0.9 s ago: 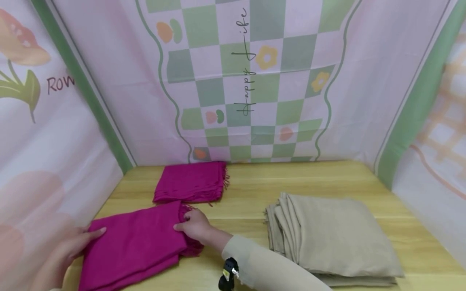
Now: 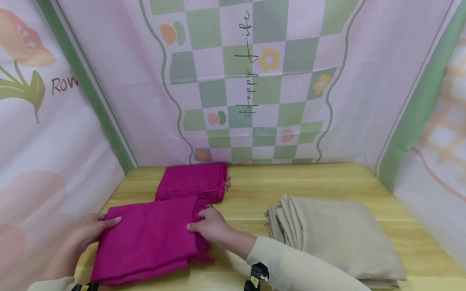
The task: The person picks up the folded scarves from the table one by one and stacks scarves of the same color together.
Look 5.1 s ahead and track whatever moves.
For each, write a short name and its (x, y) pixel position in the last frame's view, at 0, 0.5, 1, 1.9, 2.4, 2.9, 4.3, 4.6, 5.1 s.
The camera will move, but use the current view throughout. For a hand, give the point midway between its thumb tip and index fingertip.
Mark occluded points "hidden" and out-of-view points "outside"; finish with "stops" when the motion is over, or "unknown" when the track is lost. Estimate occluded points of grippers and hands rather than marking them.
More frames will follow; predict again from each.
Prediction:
magenta folded scarf: (151, 238) (164, 237) (181, 236) (194, 240) stops
left hand: (128, 220) (145, 218) (161, 214) (177, 219) (177, 220) (176, 222) (167, 217) (161, 210) (159, 193)
right hand: (201, 223) (218, 231) (234, 231) (242, 237) (243, 239) (243, 243) (254, 227) (256, 213) (246, 192)

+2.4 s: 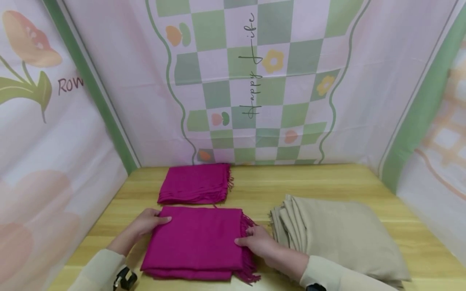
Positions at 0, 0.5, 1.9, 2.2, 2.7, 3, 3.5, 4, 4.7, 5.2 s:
left hand: (181, 220) (180, 222) (171, 217) (165, 210) (162, 193) (165, 186) (168, 185) (173, 187) (176, 189) (178, 187)
right hand: (247, 239) (247, 243) (258, 227) (260, 213) (250, 192) (242, 187) (235, 187) (232, 184) (226, 183) (228, 182)

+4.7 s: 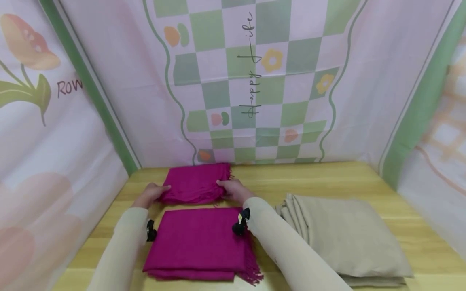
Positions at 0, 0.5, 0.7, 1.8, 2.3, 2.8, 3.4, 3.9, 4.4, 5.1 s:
magenta folded scarf: (196, 184) (196, 183) (195, 183) (197, 183) (196, 182) (193, 182) (195, 184) (196, 187) (198, 194) (199, 205)
left hand: (177, 190) (178, 188) (179, 188) (180, 187) (177, 179) (176, 176) (177, 176) (177, 178) (176, 184) (172, 196)
right hand: (227, 183) (229, 182) (228, 180) (228, 183) (229, 177) (228, 175) (230, 175) (233, 180) (235, 186) (238, 198)

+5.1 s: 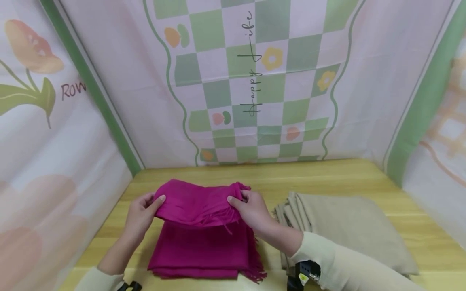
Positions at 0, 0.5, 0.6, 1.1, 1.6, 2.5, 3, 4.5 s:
magenta folded scarf: (202, 204) (201, 213) (201, 214) (201, 220) (202, 226) (202, 234) stops
left hand: (175, 195) (175, 202) (175, 204) (175, 211) (173, 218) (172, 236) stops
right hand: (240, 196) (239, 206) (239, 207) (240, 216) (240, 226) (243, 241) (244, 244) (249, 246)

